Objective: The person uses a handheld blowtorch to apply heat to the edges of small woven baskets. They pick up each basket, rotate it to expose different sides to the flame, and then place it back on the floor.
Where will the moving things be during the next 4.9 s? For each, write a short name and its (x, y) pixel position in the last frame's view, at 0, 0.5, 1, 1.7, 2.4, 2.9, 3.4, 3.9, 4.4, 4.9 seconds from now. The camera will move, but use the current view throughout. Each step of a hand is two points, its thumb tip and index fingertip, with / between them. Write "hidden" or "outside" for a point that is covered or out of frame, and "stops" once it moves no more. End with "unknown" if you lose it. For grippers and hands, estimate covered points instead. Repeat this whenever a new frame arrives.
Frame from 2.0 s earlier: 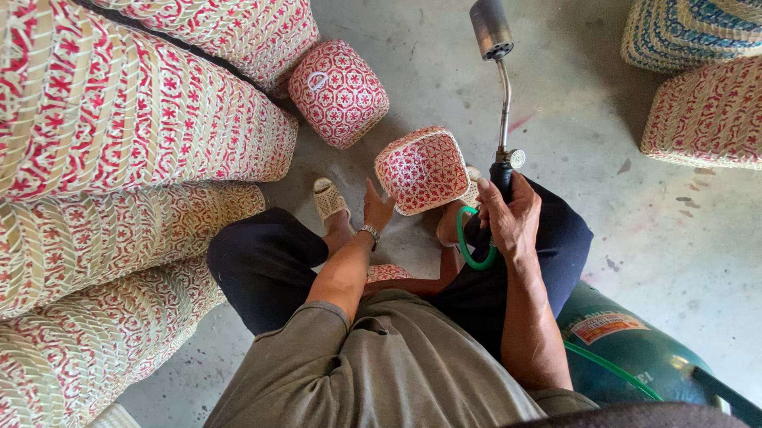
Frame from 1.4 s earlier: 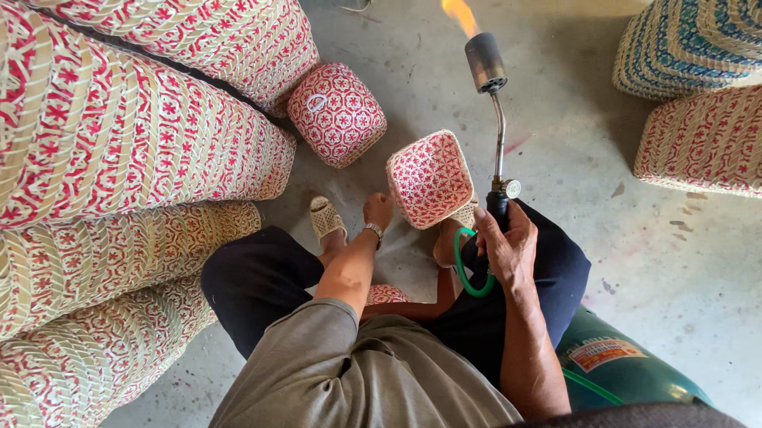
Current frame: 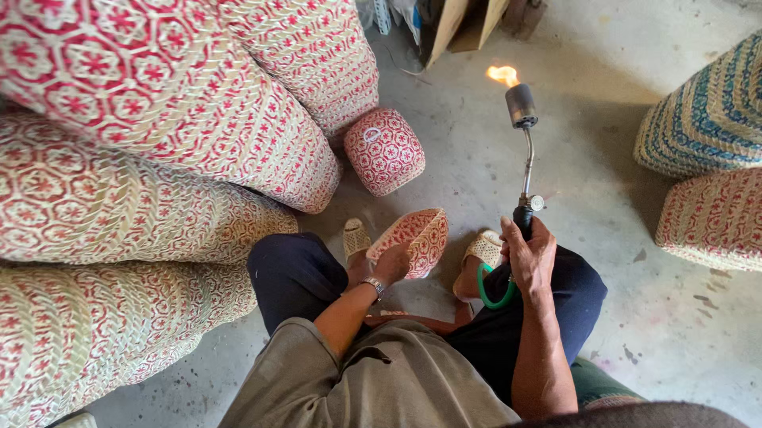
gas blowtorch with green hose: (527, 176) (509, 184) (509, 186) (444, 204) (462, 201) (463, 204) (458, 209) (457, 207) (455, 213) (458, 197)
small red-patterned woven basket: (412, 243) (418, 310) (432, 328) (313, 217) (284, 210) (285, 187) (284, 151) (298, 161) (292, 186) (308, 230)
left hand: (405, 257)/(408, 251) (377, 255)/(372, 265) (380, 260)/(378, 268) (269, 180)/(274, 195) (225, 183)/(237, 176) (244, 183)/(264, 161) (247, 162)/(269, 141) (244, 155)/(266, 139) (252, 156)/(266, 183) (284, 172)/(290, 195)
right hand: (505, 220)/(509, 231) (489, 223)/(497, 233) (490, 230)/(499, 241) (482, 248)/(496, 269) (498, 253)/(512, 275) (499, 255)/(512, 278) (492, 259)/(507, 279) (491, 259)/(506, 277) (489, 259)/(506, 279) (488, 241)/(503, 266)

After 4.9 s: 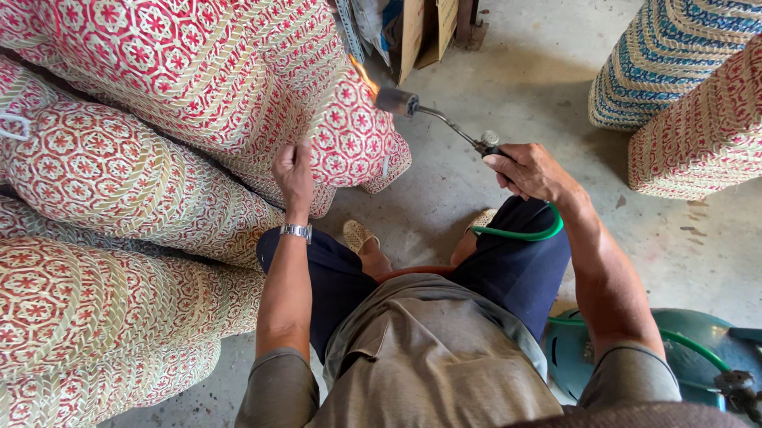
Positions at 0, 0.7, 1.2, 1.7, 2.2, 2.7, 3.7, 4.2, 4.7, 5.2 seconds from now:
gas blowtorch with green hose: (455, 127) (435, 162) (457, 167) (470, 147) (464, 119) (462, 158) (450, 139) (468, 127) (437, 124) (467, 102)
small red-patterned woven basket: (348, 128) (338, 122) (333, 116) (322, 108) (341, 134) (308, 101) (335, 127) (339, 125) (351, 130) (386, 138)
left hand: (305, 139)/(311, 162) (303, 139)/(311, 130) (272, 141)/(287, 127) (269, 136)/(278, 126) (276, 147)/(283, 145) (260, 145)/(272, 123) (345, 159)/(346, 149) (363, 192)/(368, 176) (376, 202)/(379, 185) (417, 206)/(420, 186)
right hand: (486, 158)/(503, 180) (475, 189)/(487, 198) (489, 189)/(505, 204) (501, 177)/(519, 195) (508, 154)/(518, 176) (499, 181)/(513, 199) (491, 175)/(510, 192) (495, 160)/(508, 176) (460, 160)/(479, 172) (437, 155)/(456, 160)

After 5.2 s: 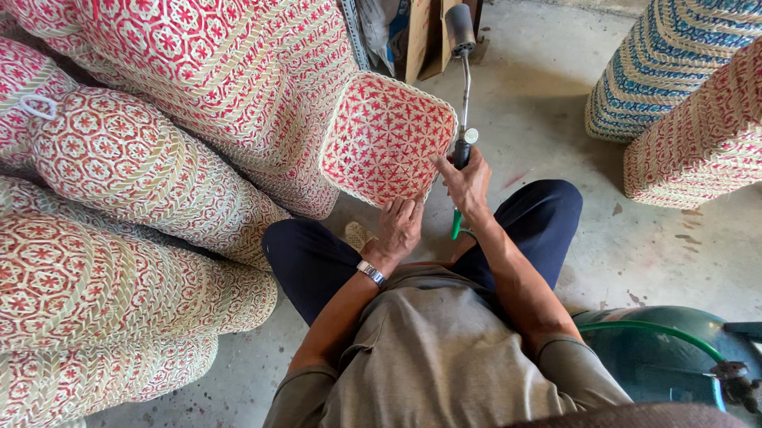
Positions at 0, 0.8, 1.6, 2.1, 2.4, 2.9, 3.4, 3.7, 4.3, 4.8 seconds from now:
gas blowtorch with green hose: (464, 107) (427, 116) (392, 173) (397, 167) (405, 170) (392, 178) (429, 158) (434, 149) (441, 141) (422, 148)
small red-patterned woven basket: (387, 140) (415, 204) (346, 139) (324, 130) (317, 132) (328, 140) (315, 133) (327, 135) (352, 145) (379, 146)
left hand: (415, 207)/(419, 188) (371, 185)/(368, 179) (334, 192)/(329, 179) (328, 189)/(311, 179) (329, 189)/(310, 181) (343, 194)/(325, 187) (330, 190)/(315, 188) (333, 191)/(319, 186) (328, 186)/(323, 175) (347, 180)/(350, 182)
right hand: (436, 157)/(454, 163) (440, 167)/(455, 158) (419, 197)/(433, 199) (424, 197)/(441, 199) (436, 202)/(453, 203) (416, 204)/(433, 204) (454, 192)/(472, 201) (457, 181)/(472, 194) (461, 171)/(475, 193) (438, 179)/(454, 185)

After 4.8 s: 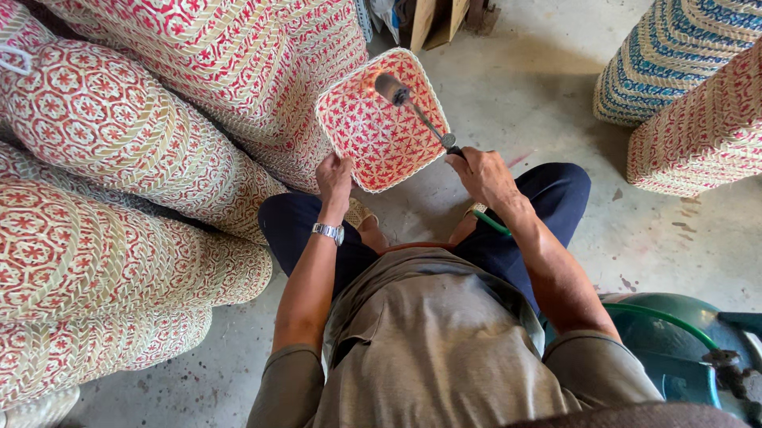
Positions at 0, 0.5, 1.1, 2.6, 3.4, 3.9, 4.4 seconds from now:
gas blowtorch with green hose: (429, 124) (470, 129) (465, 132) (408, 140) (478, 112) (511, 97) (496, 106)
small red-patterned woven basket: (382, 121) (363, 132) (345, 149) (404, 146) (405, 200) (411, 177) outside
left hand: (349, 157)/(352, 159) (321, 148)/(319, 155) (298, 120)/(302, 109) (380, 178)/(388, 178) (404, 219)/(396, 209) (386, 167)/(384, 159) outside
right hand: (444, 157)/(460, 163) (490, 159)/(498, 187) (501, 158)/(511, 188) (431, 187)/(442, 169) (472, 157)/(477, 156) (494, 148)/(499, 150) (482, 150)/(486, 158)

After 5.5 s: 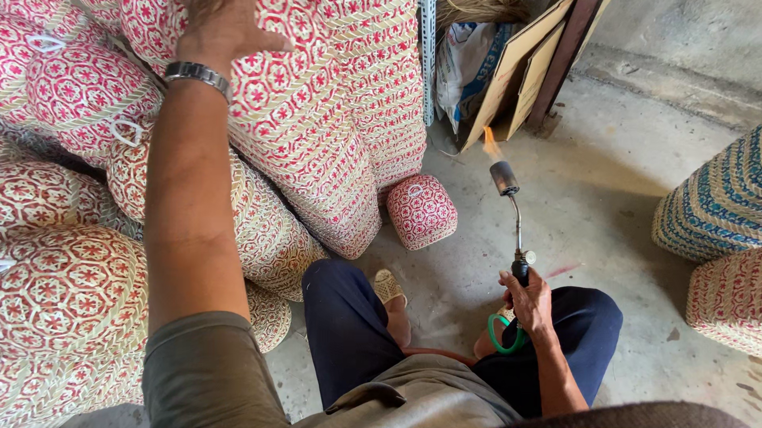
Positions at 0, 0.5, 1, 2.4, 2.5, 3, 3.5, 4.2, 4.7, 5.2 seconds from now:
gas blowtorch with green hose: (519, 232) (536, 208) (571, 185) (585, 187) (585, 193) (537, 230) (503, 260) (567, 277) (521, 280) (550, 258)
small red-patterned woven basket: (421, 212) (421, 212) (421, 212) (468, 208) (473, 214) (467, 266) (456, 279) (492, 289) (463, 320) (427, 302)
small red-patterned woven basket: hidden hidden hidden hidden hidden (515, 270) (500, 299) (452, 333) (458, 405) (458, 405)
right hand: (503, 271)/(507, 280) (522, 251)/(525, 257) (550, 223)/(553, 231) (559, 222)/(562, 227) (559, 225)/(562, 229) (508, 274)/(514, 274) (481, 300)/(492, 301) (518, 312)/(526, 316) (495, 328)/(506, 324) (520, 302)/(531, 286)

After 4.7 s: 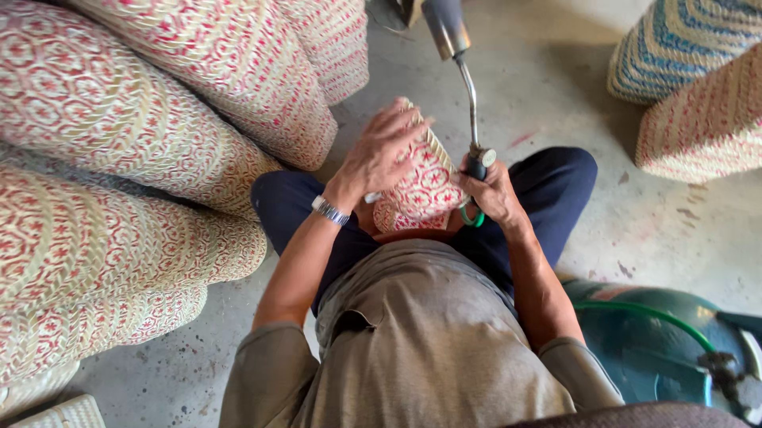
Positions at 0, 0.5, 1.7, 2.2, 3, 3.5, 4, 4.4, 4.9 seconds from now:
gas blowtorch with green hose: (474, 119) (502, 90) (444, 93) (442, 110) (461, 101) (449, 86) (418, 114) (417, 131) (443, 115)
small red-patterned woven basket: (419, 170) (385, 165) (280, 92) (266, 59) (280, 62) (319, 82) (324, 87) (300, 69) (294, 66)
left hand: (413, 160)/(419, 119) (378, 162)/(368, 155) (219, 123)/(236, 103) (233, 116)/(256, 94) (223, 106)/(235, 86) (264, 102)/(277, 112) (282, 110)/(295, 115) (272, 101)/(280, 89) (254, 105)/(264, 95)
right hand: (453, 175)/(464, 169) (476, 146)/(487, 129) (484, 140)/(496, 147) (479, 153)/(492, 155) (493, 147)/(505, 155) (485, 136)/(499, 138) (466, 154)/(480, 143) (463, 176)/(471, 160) (484, 160)/(501, 157)

